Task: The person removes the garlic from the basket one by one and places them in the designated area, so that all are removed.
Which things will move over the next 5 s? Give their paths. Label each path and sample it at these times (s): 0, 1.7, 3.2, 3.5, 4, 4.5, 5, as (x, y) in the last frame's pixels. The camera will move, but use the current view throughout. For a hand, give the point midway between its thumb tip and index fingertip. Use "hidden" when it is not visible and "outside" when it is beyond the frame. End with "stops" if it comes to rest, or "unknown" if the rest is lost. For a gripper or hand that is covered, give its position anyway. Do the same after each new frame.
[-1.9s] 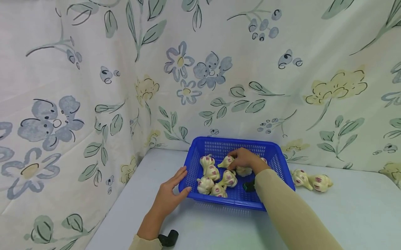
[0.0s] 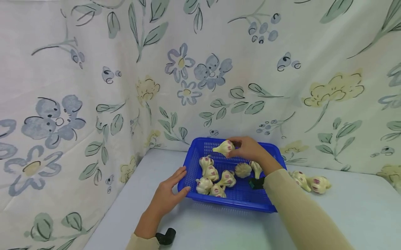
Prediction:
white garlic bulb with purple marks: (226, 147) (341, 174) (338, 181) stops
left hand: (187, 180) (189, 162) stops
right hand: (225, 148) (346, 174) (342, 177) stops

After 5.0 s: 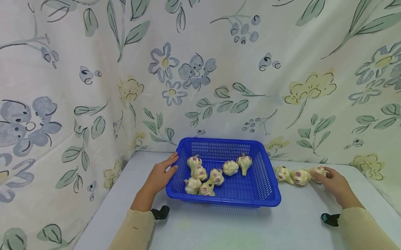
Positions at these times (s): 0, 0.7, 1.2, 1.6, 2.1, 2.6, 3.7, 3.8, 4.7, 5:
right hand: (322, 170) (327, 155) (285, 134) (252, 136) (221, 152) (214, 160) (214, 177) stops

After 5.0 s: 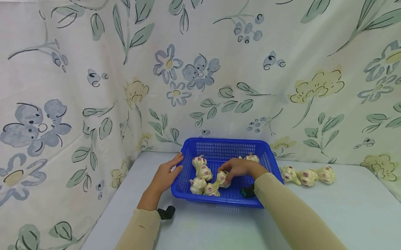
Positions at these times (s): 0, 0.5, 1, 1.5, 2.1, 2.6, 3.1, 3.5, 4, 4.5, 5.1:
white garlic bulb with purple marks: (222, 179) (223, 178) (223, 178) (220, 172) (247, 155) (302, 153) (347, 165) (351, 179) (347, 180) stops
right hand: (221, 179) (221, 179) (222, 179) (219, 172) (247, 155) (305, 150) (352, 163) (360, 176) (357, 178) stops

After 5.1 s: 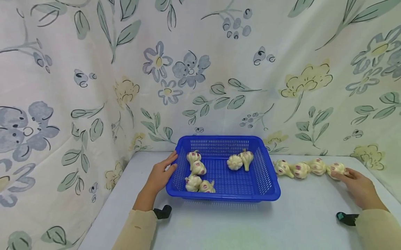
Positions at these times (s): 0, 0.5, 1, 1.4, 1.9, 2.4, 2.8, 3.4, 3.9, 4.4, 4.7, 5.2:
white garlic bulb with purple marks: (235, 162) (235, 162) (235, 162) (235, 162) (235, 162) (235, 162) (235, 162) (228, 162) stops
right hand: (345, 171) (345, 171) (350, 165) (323, 136) (252, 135) (225, 151) (224, 157) (226, 162) (224, 164) stops

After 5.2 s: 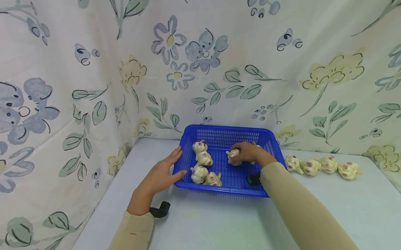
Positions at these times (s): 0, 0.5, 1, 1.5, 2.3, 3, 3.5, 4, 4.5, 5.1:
white garlic bulb with purple marks: (234, 157) (234, 157) (232, 156) (231, 155) (259, 136) (319, 167) (306, 185) (304, 183) stops
right hand: (230, 157) (230, 156) (231, 157) (230, 157) (258, 136) (316, 164) (305, 182) (304, 181) (303, 180) (309, 180)

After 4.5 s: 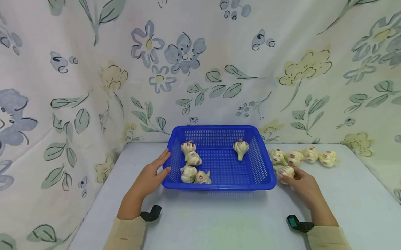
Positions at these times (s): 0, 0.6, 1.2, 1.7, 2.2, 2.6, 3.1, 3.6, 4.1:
right hand: (287, 171) (292, 171) (289, 170) (290, 171) (298, 166) (283, 157) (229, 158) (198, 163) (197, 175)

